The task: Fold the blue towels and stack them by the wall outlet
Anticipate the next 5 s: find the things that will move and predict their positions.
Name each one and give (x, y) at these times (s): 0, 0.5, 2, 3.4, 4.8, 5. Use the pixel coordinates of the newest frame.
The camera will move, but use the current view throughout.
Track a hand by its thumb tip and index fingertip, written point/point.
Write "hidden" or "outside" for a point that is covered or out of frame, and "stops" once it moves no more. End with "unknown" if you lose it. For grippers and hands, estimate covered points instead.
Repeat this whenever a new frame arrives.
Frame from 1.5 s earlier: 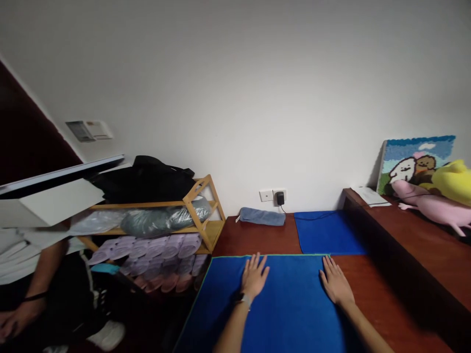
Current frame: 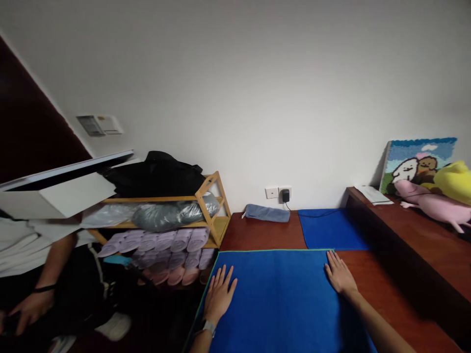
left hand: (236, 278)/(232, 264) (268, 279)/(266, 265) (230, 304)/(225, 285) (229, 303)/(225, 285) (204, 340)/(209, 311) (209, 299)/(214, 292)
right hand: (325, 263)/(328, 251) (335, 288)/(336, 271) (329, 303)/(330, 283) (288, 306)/(291, 284) (364, 327)/(355, 308) (352, 284)/(346, 281)

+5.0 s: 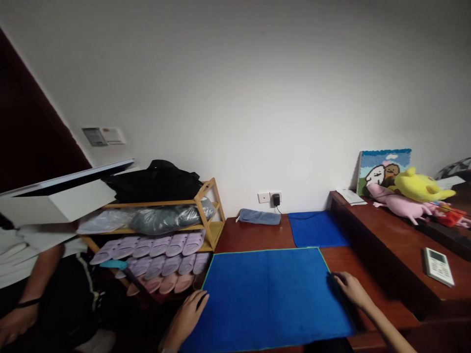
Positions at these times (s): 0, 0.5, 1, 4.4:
blue towel with green trim: (269, 294) (268, 283) (274, 271) (243, 289)
left hand: (205, 297)/(209, 291) (217, 256)/(218, 255) (222, 239)/(223, 240) (208, 318)/(200, 332)
right hand: (333, 275)/(329, 274) (314, 246)/(315, 251) (314, 228)/(316, 232) (247, 234)/(246, 235)

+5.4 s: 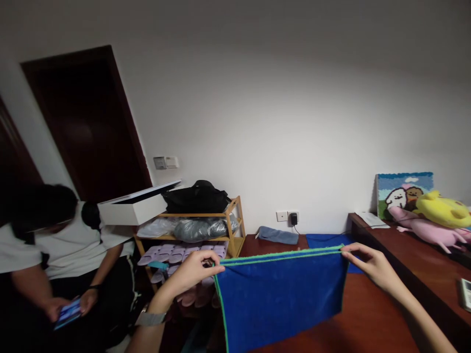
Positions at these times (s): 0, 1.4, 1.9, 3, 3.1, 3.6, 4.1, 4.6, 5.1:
blue towel with green trim: (281, 296) (275, 309) (279, 305) (280, 300) stops
left hand: (225, 266)/(219, 268) (251, 309)/(252, 293) (265, 299)/(267, 289) (293, 270)/(292, 259) (293, 270)/(291, 259) (274, 262)/(272, 254) (269, 258)/(266, 251) (269, 285)/(264, 273) (267, 282)/(261, 273)
right hand: (344, 254)/(342, 253) (298, 321)/(301, 304) (302, 298)/(308, 286) (297, 269)/(300, 260) (297, 268)/(300, 259) (295, 264)/(299, 256) (295, 262)/(300, 255) (295, 262)/(299, 255) (299, 293)/(303, 281)

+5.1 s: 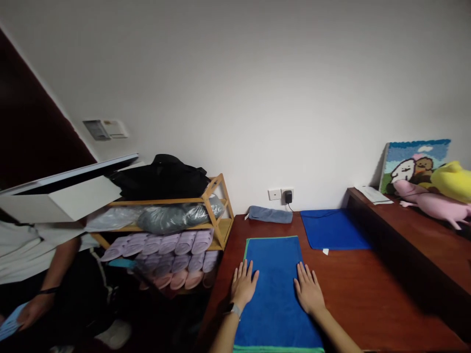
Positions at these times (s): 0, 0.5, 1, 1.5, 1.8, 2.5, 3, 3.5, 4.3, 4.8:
left hand: (258, 269)/(252, 259) (262, 287)/(256, 272) (259, 292)/(255, 275) (262, 310)/(255, 290) (246, 318)/(240, 296) unknown
right hand: (294, 278)/(298, 264) (295, 277)/(298, 263) (298, 309)/(300, 288) unknown

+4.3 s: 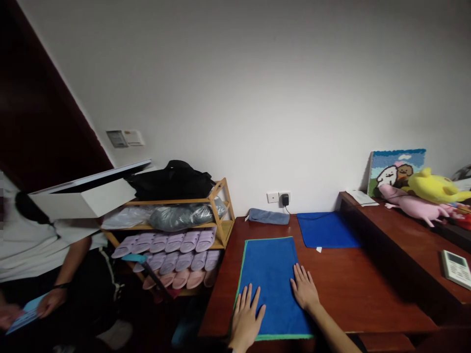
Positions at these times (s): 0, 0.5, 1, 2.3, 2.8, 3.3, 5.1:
left hand: (263, 305)/(259, 286) (278, 278)/(275, 265) (250, 282)/(246, 269) (254, 261)/(251, 251) (257, 250)/(252, 242) (274, 273)/(272, 260) unknown
right hand: (291, 279)/(294, 266) (291, 279)/(294, 266) (287, 260)/(290, 250) (284, 248)/(288, 240) (284, 247)/(287, 239) (288, 263)/(287, 251) (301, 270)/(296, 262)

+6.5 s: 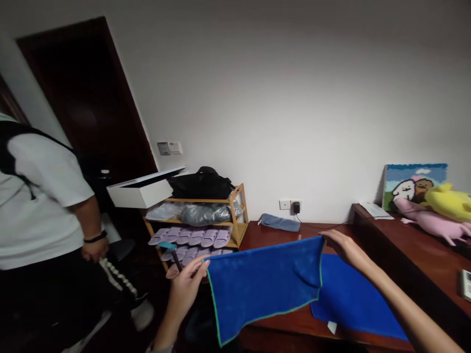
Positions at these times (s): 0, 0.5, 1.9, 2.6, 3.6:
blue towel with green trim: (266, 284) (326, 274) (346, 289) (349, 290) (340, 247)
left hand: (208, 261)/(208, 257) (273, 231)/(271, 231) (305, 314)/(311, 312) (317, 296)/(319, 282) unknown
right hand: (328, 241)/(318, 235) (389, 234)/(377, 233) (430, 344)/(418, 337) (371, 305)/(370, 296) (320, 234)/(322, 231)

